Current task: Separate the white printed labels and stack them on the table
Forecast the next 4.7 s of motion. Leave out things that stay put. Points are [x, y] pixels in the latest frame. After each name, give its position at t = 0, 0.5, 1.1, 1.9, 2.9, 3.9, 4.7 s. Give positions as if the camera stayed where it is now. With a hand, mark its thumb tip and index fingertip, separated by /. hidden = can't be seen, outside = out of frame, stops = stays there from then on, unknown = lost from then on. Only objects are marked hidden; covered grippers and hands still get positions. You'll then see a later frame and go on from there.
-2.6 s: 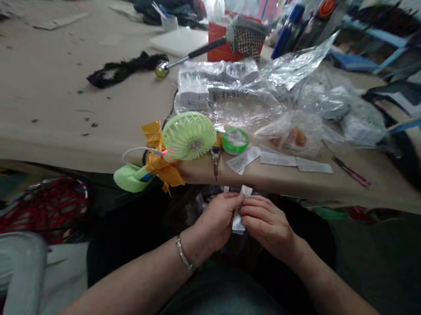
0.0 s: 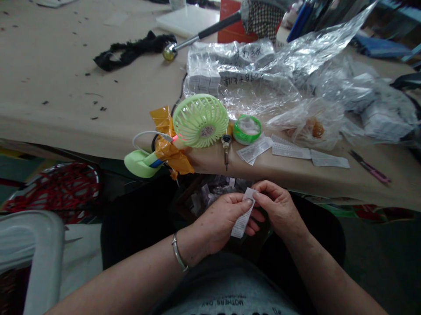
stack of white printed labels: [243, 215] [244, 223] [238, 215] [234, 216] [227, 186] [226, 174] hidden
left hand: [259, 201]/[262, 210] [263, 211]/[260, 227] [252, 203]/[252, 214] [248, 204]/[252, 211] [229, 188]/[234, 192] [222, 174]/[228, 179] [220, 185]/[225, 181]
right hand: [252, 193]/[254, 198] [253, 215]/[243, 210] [250, 203]/[244, 188] [245, 205]/[238, 190] [232, 184]/[232, 188] [230, 174]/[230, 179] [253, 173]/[249, 161]

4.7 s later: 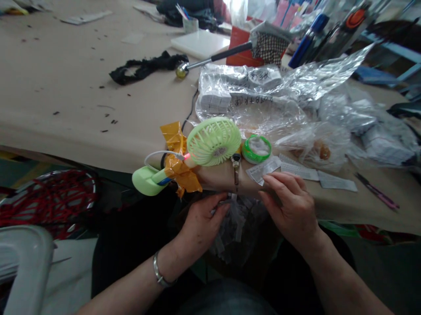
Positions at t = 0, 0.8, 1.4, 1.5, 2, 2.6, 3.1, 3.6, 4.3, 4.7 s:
white printed label: [263, 170] [264, 204] [257, 224] [258, 226] [264, 234] [254, 237] [255, 238] [249, 237] [246, 236] [248, 244]
white printed label: [300, 171] [300, 171] [293, 181] [301, 185] [265, 233] hidden hidden hidden hidden hidden
white printed label: [337, 182] [337, 182] [337, 182] [337, 182] [337, 182] [337, 182] [335, 191] hidden hidden hidden
left hand: [229, 206]/[234, 201] [261, 196]/[266, 206] [263, 207]/[266, 207] [264, 208]/[268, 208] [276, 216]/[274, 217] [264, 214]/[267, 216] [264, 216]/[267, 218] [263, 221]/[263, 224] [258, 215]/[258, 223] [258, 222]/[263, 228]
right hand: [264, 195]/[261, 183] [270, 223]/[265, 224] [291, 194]/[290, 183] [297, 196]/[293, 189] [267, 241]/[261, 243] [299, 217]/[306, 196] [335, 207]/[330, 202] [252, 253]/[244, 255] [250, 251]/[242, 254] [260, 222]/[259, 214]

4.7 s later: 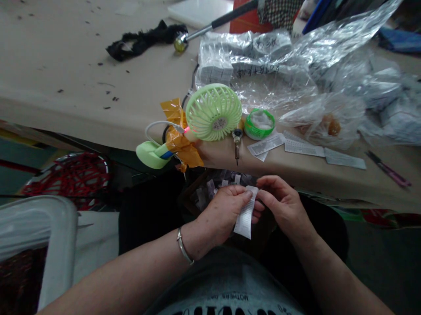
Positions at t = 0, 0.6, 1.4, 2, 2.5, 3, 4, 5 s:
white printed label: [246, 213] [244, 217] [242, 220] [235, 212] [232, 198] [236, 174] [237, 168] hidden
white printed label: hidden hidden hidden hidden hidden hidden [264, 142] [271, 151]
left hand: [257, 194]/[262, 199] [259, 204]/[260, 211] [258, 209]/[259, 218] [251, 201]/[251, 212] [246, 187]/[244, 202] [236, 176]/[240, 179] [233, 166]/[238, 174] [240, 184]/[245, 189]
right hand: [259, 194]/[258, 187] [252, 193]/[254, 197] [253, 210]/[241, 191] [247, 202]/[239, 186] [241, 181]/[240, 184] [240, 174]/[241, 179] [241, 167]/[240, 171] [273, 166]/[268, 163]

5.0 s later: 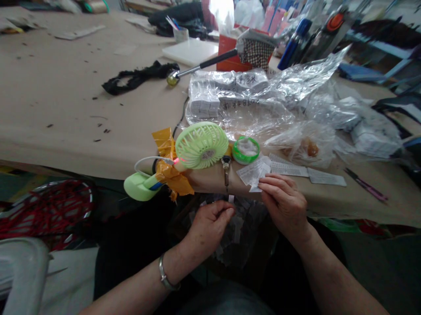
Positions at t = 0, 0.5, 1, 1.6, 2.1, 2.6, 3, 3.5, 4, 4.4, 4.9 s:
white printed label: [259, 177] [256, 210] [257, 218] [264, 224] [261, 224] [262, 229] [254, 228] [251, 228] [259, 247] [254, 247] [250, 246]
white printed label: [289, 169] [289, 169] [290, 182] [261, 224] hidden hidden hidden hidden hidden hidden hidden
white printed label: [327, 178] [327, 178] [327, 178] [327, 178] [328, 176] [312, 192] [252, 226] hidden hidden hidden hidden
left hand: [233, 210]/[238, 215] [264, 199]/[267, 202] [261, 205]/[265, 207] [274, 210]/[273, 213] [264, 209]/[267, 212] [265, 212]/[270, 217] [261, 214]/[258, 215] [258, 214]/[260, 219] [265, 227]/[274, 238] [265, 231]/[268, 240] [264, 229]/[266, 240]
right hand: [263, 190]/[258, 187] [275, 202]/[273, 184] [290, 193]/[286, 190] [264, 232]/[258, 234] [303, 197]/[320, 175] [314, 210]/[312, 206] [258, 242]/[248, 241] [256, 246]/[248, 242] [269, 242]/[254, 220] [264, 236]/[254, 222] [257, 221]/[258, 227]

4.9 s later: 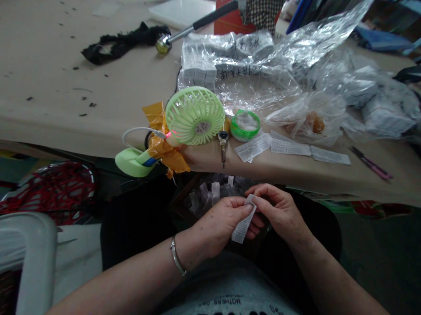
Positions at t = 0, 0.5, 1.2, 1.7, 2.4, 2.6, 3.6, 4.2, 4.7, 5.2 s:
white printed label: [244, 220] [238, 216] [233, 216] [226, 211] [225, 175] [224, 173] hidden hidden hidden hidden
white printed label: hidden hidden hidden hidden hidden hidden [249, 146] [258, 157] [252, 192] [252, 197]
white printed label: hidden hidden hidden hidden hidden hidden [290, 147] [290, 147] [291, 146] [286, 160]
left hand: [259, 205]/[261, 215] [254, 204]/[255, 212] [248, 201]/[250, 208] [236, 197]/[241, 206] [219, 175]/[226, 178] [219, 174]/[226, 177] [216, 182]/[222, 186] [240, 185]/[243, 191] [262, 177]/[265, 182] [261, 181]/[265, 185]
right hand: [253, 197]/[254, 203] [247, 204]/[243, 187] [246, 201]/[243, 188] [234, 191]/[237, 195] [229, 175]/[228, 180] [229, 174]/[228, 178] [245, 174]/[242, 170] [261, 168]/[254, 165] [274, 172]/[283, 149] [290, 170]/[283, 168]

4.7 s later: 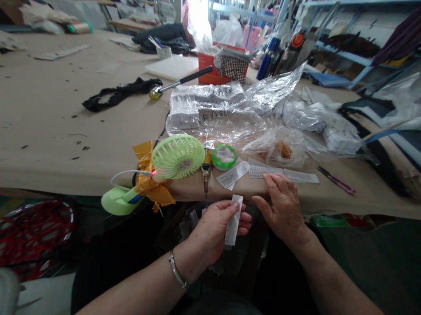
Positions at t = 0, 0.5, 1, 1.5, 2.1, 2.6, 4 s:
white printed label: [234, 220] [234, 225] [239, 229] [236, 230] [237, 234] [236, 236] [223, 233]
white printed label: [265, 172] [264, 185] [239, 228] hidden hidden hidden hidden
white printed label: [303, 177] [303, 177] [303, 177] [303, 177] [295, 183] [295, 185] hidden
left hand: [243, 204]/[247, 208] [243, 208]/[247, 211] [247, 209]/[249, 213] [246, 211]/[250, 211] [246, 215]/[248, 217] [244, 217]/[247, 220] [234, 211]/[235, 219]
right hand: [253, 198]/[258, 177] [267, 195]/[261, 193] [245, 235]/[239, 240] [259, 226]/[255, 212] [296, 199]/[293, 193] [293, 196]/[289, 190] [229, 246]/[221, 247]

